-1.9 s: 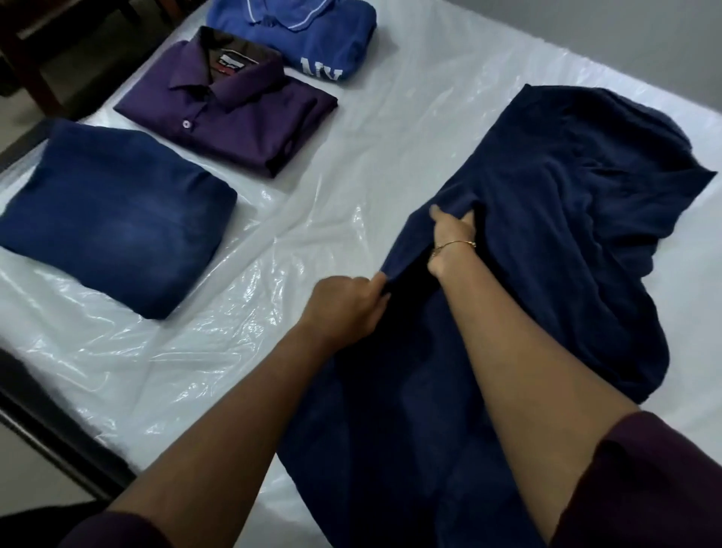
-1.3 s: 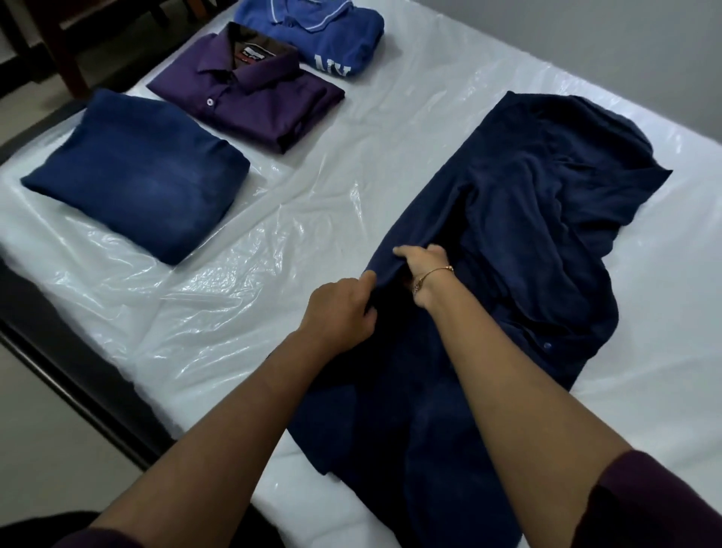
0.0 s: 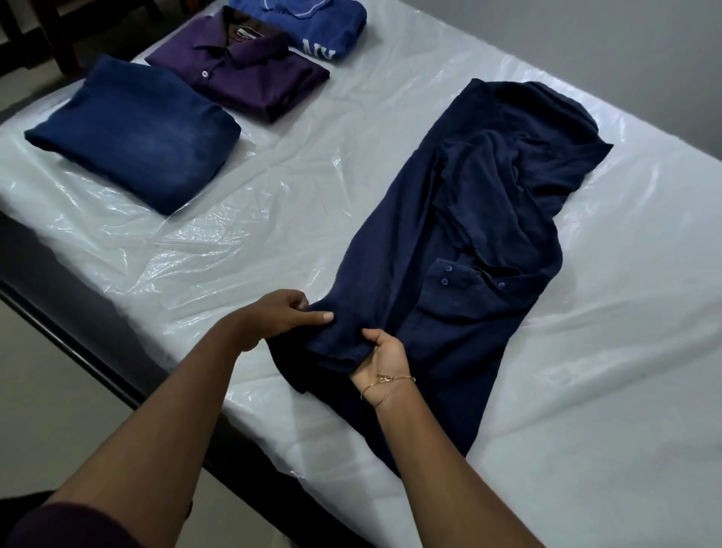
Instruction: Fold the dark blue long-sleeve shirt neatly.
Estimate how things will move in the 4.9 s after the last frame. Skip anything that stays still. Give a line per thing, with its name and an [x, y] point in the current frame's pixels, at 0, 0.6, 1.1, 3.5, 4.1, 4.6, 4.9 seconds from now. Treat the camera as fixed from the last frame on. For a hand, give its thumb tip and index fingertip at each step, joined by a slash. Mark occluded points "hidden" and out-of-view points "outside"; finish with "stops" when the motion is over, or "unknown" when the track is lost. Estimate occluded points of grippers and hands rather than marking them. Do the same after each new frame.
dark blue long-sleeve shirt: [451, 254] [448, 256] [431, 273] [447, 254] [456, 242] [444, 250] [442, 247]
left hand: [326, 323]/[300, 321] [279, 343]/[255, 342] [358, 280]/[353, 271] [415, 210]/[443, 187] [568, 210]/[565, 227] [570, 294]/[577, 281] [569, 303]/[583, 288]
right hand: [336, 338]/[326, 319] [318, 359]/[317, 310] [413, 306]/[414, 269] [640, 385]/[660, 372] [628, 265]/[627, 269] [552, 291]/[556, 303] [590, 296]/[578, 281]

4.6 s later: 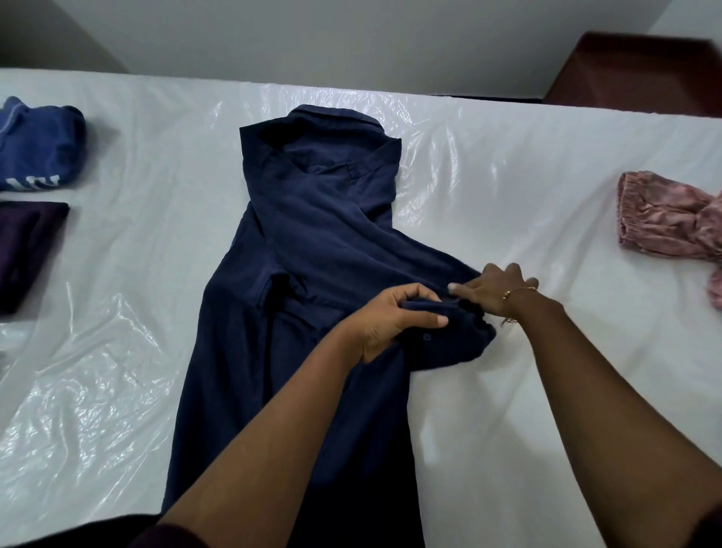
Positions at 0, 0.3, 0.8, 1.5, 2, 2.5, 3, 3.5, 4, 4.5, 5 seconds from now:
dark blue long-sleeve shirt: [310, 322] [308, 317] [314, 310] [310, 300] [323, 307] [329, 300] [325, 304] [330, 305] [332, 296] [330, 276] [311, 289]
left hand: [434, 324]/[433, 309] [439, 333]/[441, 312] [348, 241]/[341, 222] [386, 245]/[386, 237] [243, 229]/[243, 220] [285, 211]/[285, 218] [227, 231]/[223, 239] [213, 267]/[209, 285] [241, 268]/[210, 291] [244, 274]/[237, 282] [245, 273]/[233, 281]
right hand: [432, 290]/[442, 293] [464, 271]/[449, 259] [452, 267]/[474, 271] [422, 251]/[434, 233] [293, 189]/[290, 167] [318, 216]/[345, 179] unknown

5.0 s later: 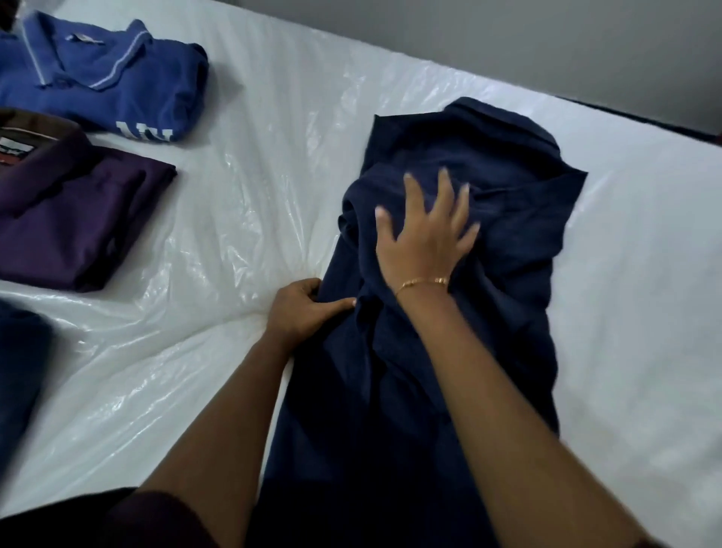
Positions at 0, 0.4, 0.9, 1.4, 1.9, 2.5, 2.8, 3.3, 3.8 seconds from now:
dark blue long-sleeve shirt: [423, 333] [420, 350] [425, 344] [422, 338] [417, 383] [419, 434] [416, 430] [443, 397] [438, 325]
left hand: [355, 298]/[335, 299] [352, 299]/[336, 284] [407, 343]/[384, 333] [408, 354]/[415, 306] [330, 397]/[312, 362] outside/[276, 543] outside [299, 467]/[306, 462] [338, 387]/[339, 375]
right hand: [376, 217]/[413, 189] [392, 247]/[407, 256] [449, 283]/[460, 274] [392, 280]/[408, 246] unknown

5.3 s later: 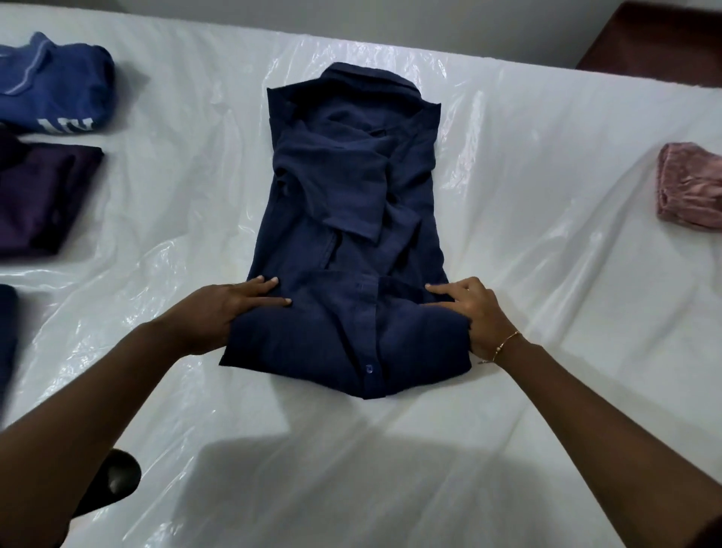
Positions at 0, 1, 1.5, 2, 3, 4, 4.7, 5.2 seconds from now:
dark blue long-sleeve shirt: [352, 237] [355, 231] [352, 235] [362, 206] [299, 189] [367, 337] [230, 417] outside
left hand: [237, 323]/[276, 301] [216, 273]/[257, 235] [248, 277]/[265, 254] [265, 176]/[256, 196] [287, 126]/[279, 140] [267, 312]/[271, 329] [121, 345]/[139, 346] outside
right hand: [432, 315]/[413, 296] [454, 268]/[416, 244] [429, 277]/[434, 262] [435, 198]/[453, 197] [309, 210]/[315, 187] [393, 325]/[440, 304] [332, 363]/[335, 367] [112, 259]/[134, 249]

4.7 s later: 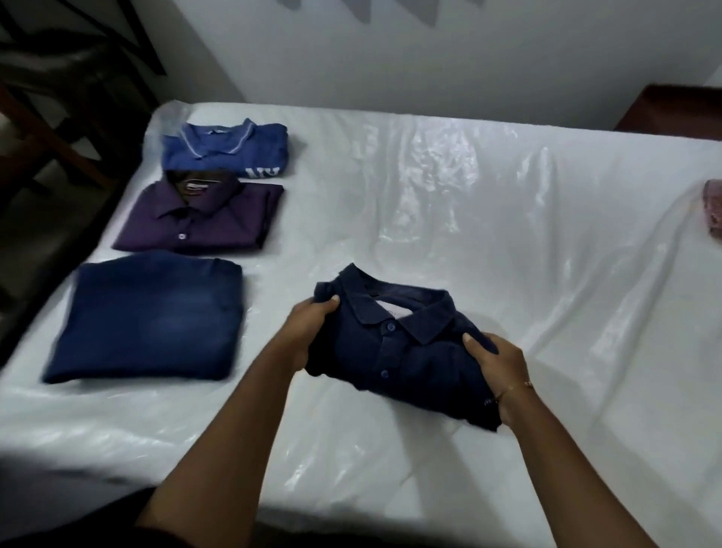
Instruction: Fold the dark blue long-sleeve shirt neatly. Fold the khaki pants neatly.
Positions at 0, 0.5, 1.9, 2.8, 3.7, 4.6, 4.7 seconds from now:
dark blue long-sleeve shirt: [400, 350] [206, 267] [176, 199] hidden hidden hidden hidden
left hand: [325, 299]/[330, 304] [127, 235]/[138, 235] [158, 83]/[141, 61] unknown
right hand: [445, 341]/[444, 347] [290, 256]/[299, 251] [242, 106]/[256, 83] unknown

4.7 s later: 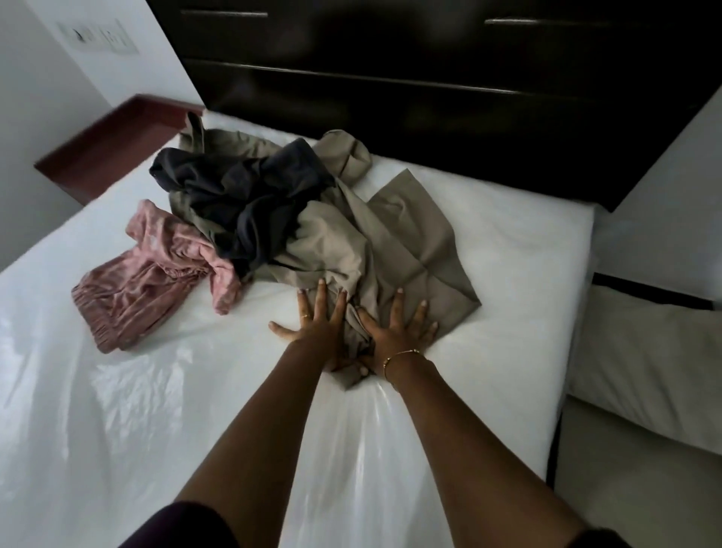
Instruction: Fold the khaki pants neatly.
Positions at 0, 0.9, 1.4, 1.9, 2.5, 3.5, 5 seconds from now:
khaki pants: [372, 249] [352, 300] [320, 537] outside outside outside hidden
black garment: [248, 198] [248, 198] [248, 198] [248, 198] [311, 369] [66, 302] [66, 302]
left hand: [331, 360]/[332, 291] [342, 383]/[342, 340] outside outside [200, 480]/[211, 471] [181, 465]/[173, 419] unknown

